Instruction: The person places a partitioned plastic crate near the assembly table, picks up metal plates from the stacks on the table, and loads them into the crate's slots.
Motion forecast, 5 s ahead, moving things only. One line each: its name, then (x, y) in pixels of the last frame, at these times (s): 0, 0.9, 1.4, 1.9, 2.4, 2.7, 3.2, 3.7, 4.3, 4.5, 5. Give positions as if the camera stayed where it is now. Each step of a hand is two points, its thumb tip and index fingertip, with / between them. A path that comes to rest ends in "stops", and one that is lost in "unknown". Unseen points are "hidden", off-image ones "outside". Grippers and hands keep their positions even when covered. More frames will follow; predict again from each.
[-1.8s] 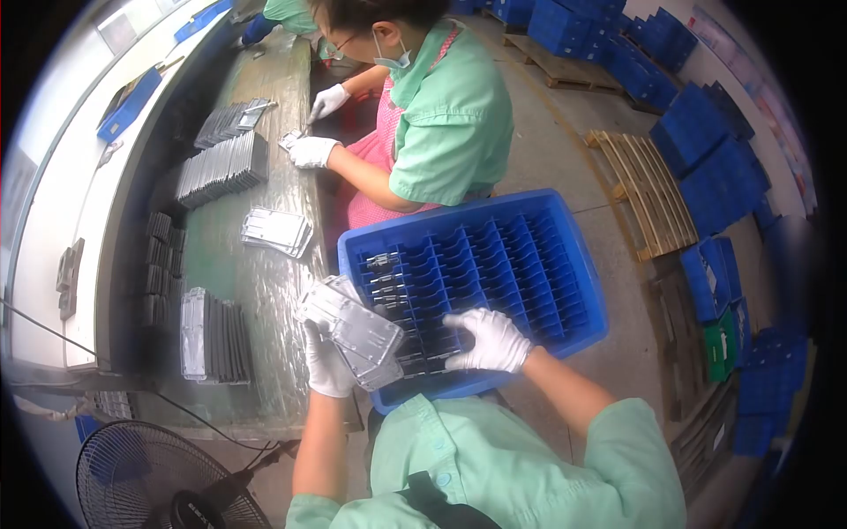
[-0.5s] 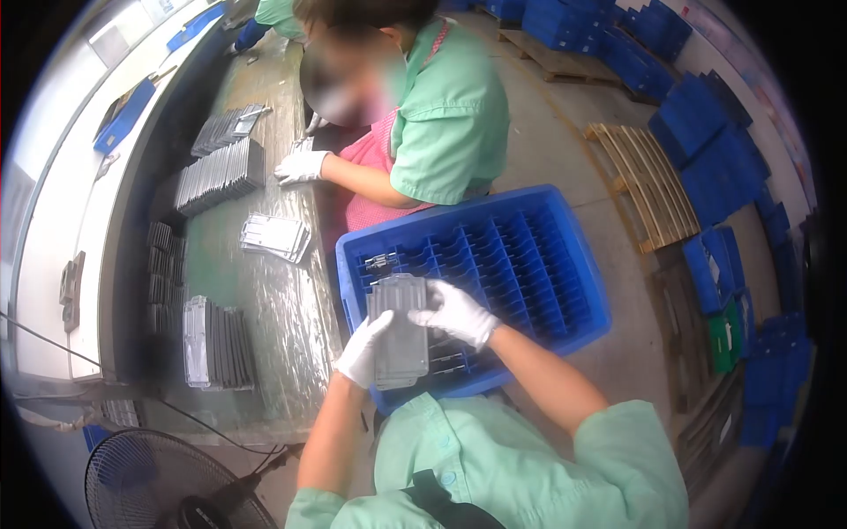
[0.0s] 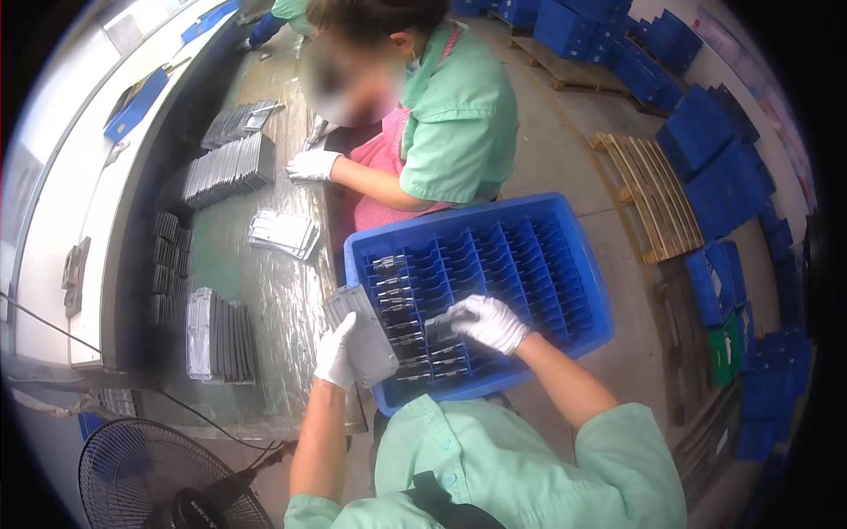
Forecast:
small stack of metal plates: (363, 336) (375, 315) (407, 304) (433, 299) hidden hidden hidden hidden hidden hidden hidden
thick stack of metal plates: (217, 337) (217, 337) (217, 337) (217, 337) (217, 337) (217, 337) (217, 333) (227, 330) (259, 318) (239, 360) (288, 355)
left hand: (355, 317)/(362, 313) (368, 299)/(369, 288) (415, 313)/(407, 298) (299, 335)/(290, 328) (210, 376)/(194, 373) (164, 329)/(182, 331) (186, 338)/(208, 331) (210, 336)/(205, 332) (256, 342)/(237, 325) (237, 376)/(244, 352) (245, 369)/(262, 332)
right hand: (454, 329)/(453, 307) (444, 304)/(446, 293) (414, 317)/(411, 276) (447, 288)/(446, 279) (385, 317)/(393, 283) (250, 327)/(268, 311) (192, 336)/(240, 319) (216, 330)/(213, 338) (251, 334)/(251, 321) (240, 379)/(227, 329) (280, 338)/(292, 291)

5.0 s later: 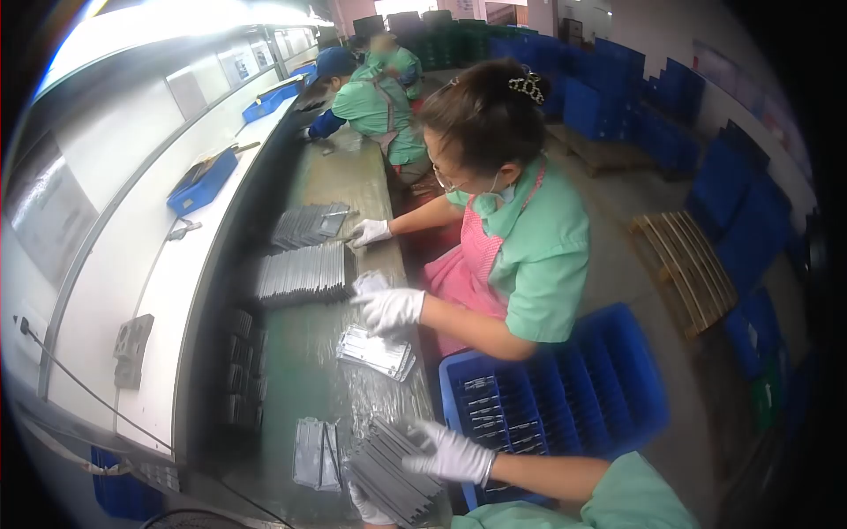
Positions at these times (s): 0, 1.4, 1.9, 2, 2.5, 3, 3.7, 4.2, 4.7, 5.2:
thick stack of metal plates: (392, 471) (427, 457) (430, 457) (430, 456) (428, 459) (426, 457) (431, 455) (431, 455) (430, 455) (424, 461)
gray metal plate: hidden hidden hidden hidden (518, 383) (522, 401) hidden hidden hidden hidden
left hand: (354, 486)/(366, 450) (384, 459)/(405, 438) stops
right hand: (403, 463)/(406, 417) (554, 372)/(547, 362) (513, 420)/(512, 386) (471, 423)/(475, 400) (525, 383)/(518, 367) (528, 404)/(525, 391) (438, 423)/(438, 404) (511, 363)/(507, 344) (502, 406)/(509, 379) (513, 374)/(515, 362)

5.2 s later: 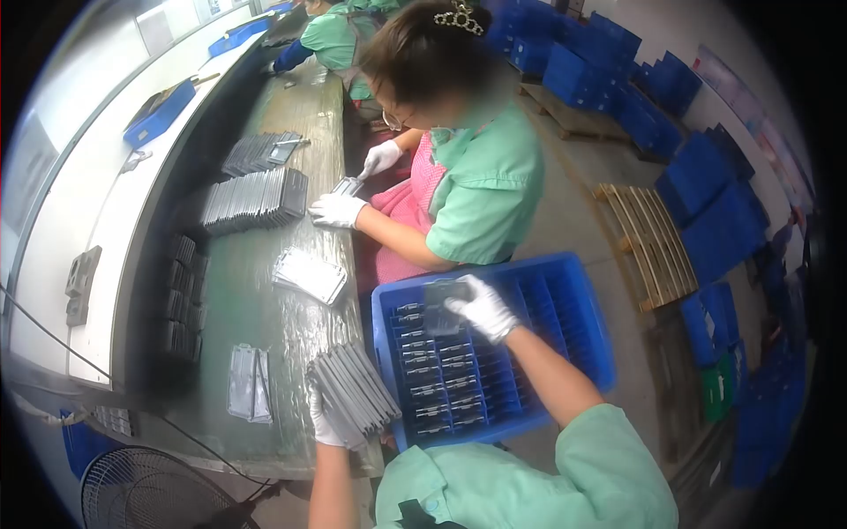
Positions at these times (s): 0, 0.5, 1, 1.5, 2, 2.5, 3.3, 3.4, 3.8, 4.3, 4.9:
gray metal plate: hidden hidden (431, 299) (451, 305) hidden hidden hidden hidden hidden hidden hidden
gray metal plate: hidden hidden hidden hidden hidden hidden hidden hidden (440, 332) (494, 281) (487, 297)
right hand: (444, 304)/(448, 292) (416, 325)/(426, 296) (439, 298)/(438, 288) (462, 304)/(463, 288) (354, 355)/(361, 347) (467, 296)/(466, 289) (408, 338)/(411, 308) (366, 363)/(374, 338) (443, 318)/(448, 302) (508, 279)/(510, 266) (503, 293)/(504, 279)

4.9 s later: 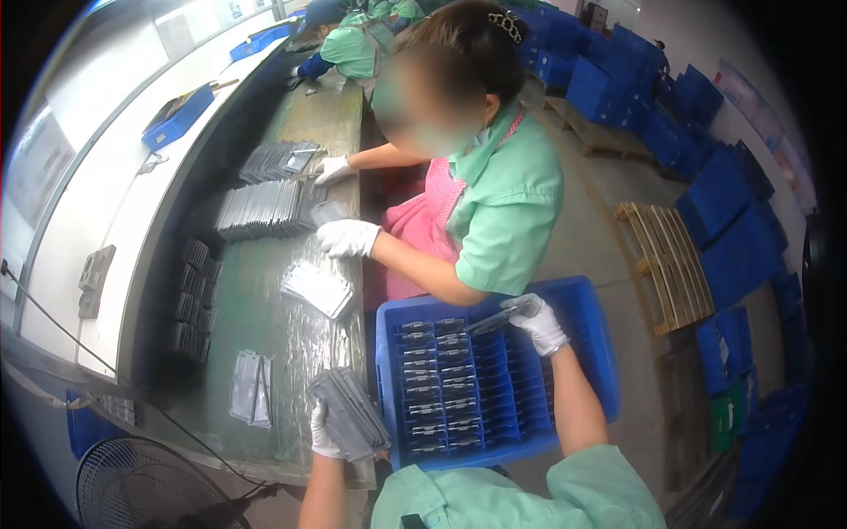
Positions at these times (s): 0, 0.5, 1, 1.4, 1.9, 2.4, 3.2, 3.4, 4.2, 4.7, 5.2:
thick stack of metal plates: (348, 413) (349, 413) (368, 410) (406, 407) (372, 407) (350, 411) (353, 411) (395, 407) (423, 413) (439, 410) (429, 408)
left hand: (316, 402)/(345, 382) (316, 402)/(345, 383) (335, 390)/(359, 375) (364, 384)/(387, 373) (334, 387)/(367, 377) (312, 396)/(339, 383) (319, 398)/(343, 382) (367, 392)/(385, 379) (402, 394)/(418, 385) (419, 391)/(434, 382) (405, 390)/(422, 382)
right hand: (510, 318)/(512, 304) (526, 307)/(525, 299) (401, 379)/(406, 360) (414, 381)/(426, 372) (512, 313)/(517, 303) (513, 330)/(515, 316) (507, 341)/(509, 326) (469, 366)/(475, 336) (512, 351)/(513, 340) (465, 387)/(467, 355) (521, 355)/(518, 343)

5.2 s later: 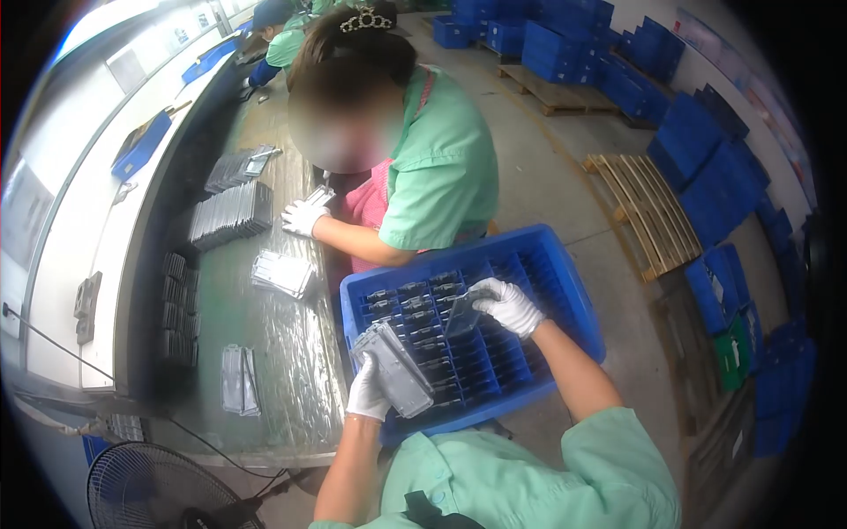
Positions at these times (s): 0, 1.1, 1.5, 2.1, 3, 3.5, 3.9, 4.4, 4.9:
thick stack of metal plates: (393, 369) (408, 375) (412, 381) (410, 368) (470, 340) (466, 348) hidden hidden hidden
left hand: (366, 354)/(384, 346) (364, 354)/(400, 345) (386, 356)/(412, 354) (403, 352)/(406, 349) (439, 365)/(412, 343) (392, 369)/(388, 360) (360, 376)/(353, 366) (251, 379)/(204, 369) (263, 387)/(229, 377)
right hand: (475, 305)/(470, 294) (481, 312)/(477, 293) (467, 326)/(474, 305) (470, 314)/(470, 307) (487, 329)/(482, 322) (478, 348)/(473, 334) (429, 341)/(428, 319) (342, 381)/(337, 364) (344, 391)/(342, 378)

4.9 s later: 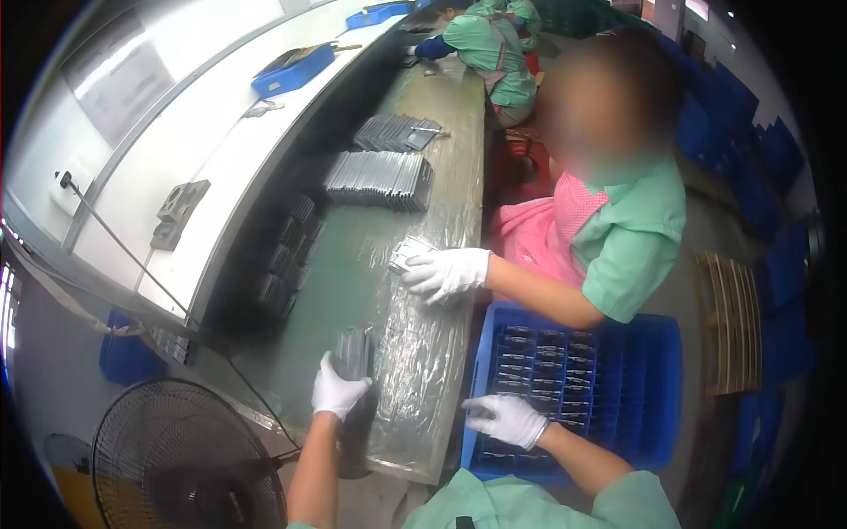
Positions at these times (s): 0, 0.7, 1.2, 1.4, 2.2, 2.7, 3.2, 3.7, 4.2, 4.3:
thin stack of metal plates: (352, 357) (533, 410) (551, 429) (559, 427) (509, 418) (535, 407) (576, 435) (589, 449) hidden hidden
fanned pile of shiny metal plates: (416, 262) (416, 262) (416, 262) (416, 262) (416, 262) (416, 262) (416, 262) (416, 262) (389, 371) (393, 367)
left hand: (370, 382)/(328, 354) (508, 403)/(524, 408) (547, 426)/(547, 433) (557, 425)/(548, 421) (517, 430)/(514, 424) (549, 427)/(544, 421) (569, 453)/(571, 437) (425, 436)/(424, 427) (372, 396)/(379, 394) (379, 387)/(389, 388)
right hand: (470, 423)/(467, 407) (546, 404)/(546, 373) (574, 423)/(576, 395) (591, 425)/(590, 405) (600, 430)/(599, 415) (600, 429)/(601, 414) (590, 449)/(598, 420) (606, 450)/(607, 444) (471, 408)/(483, 374) (430, 379)/(448, 357)

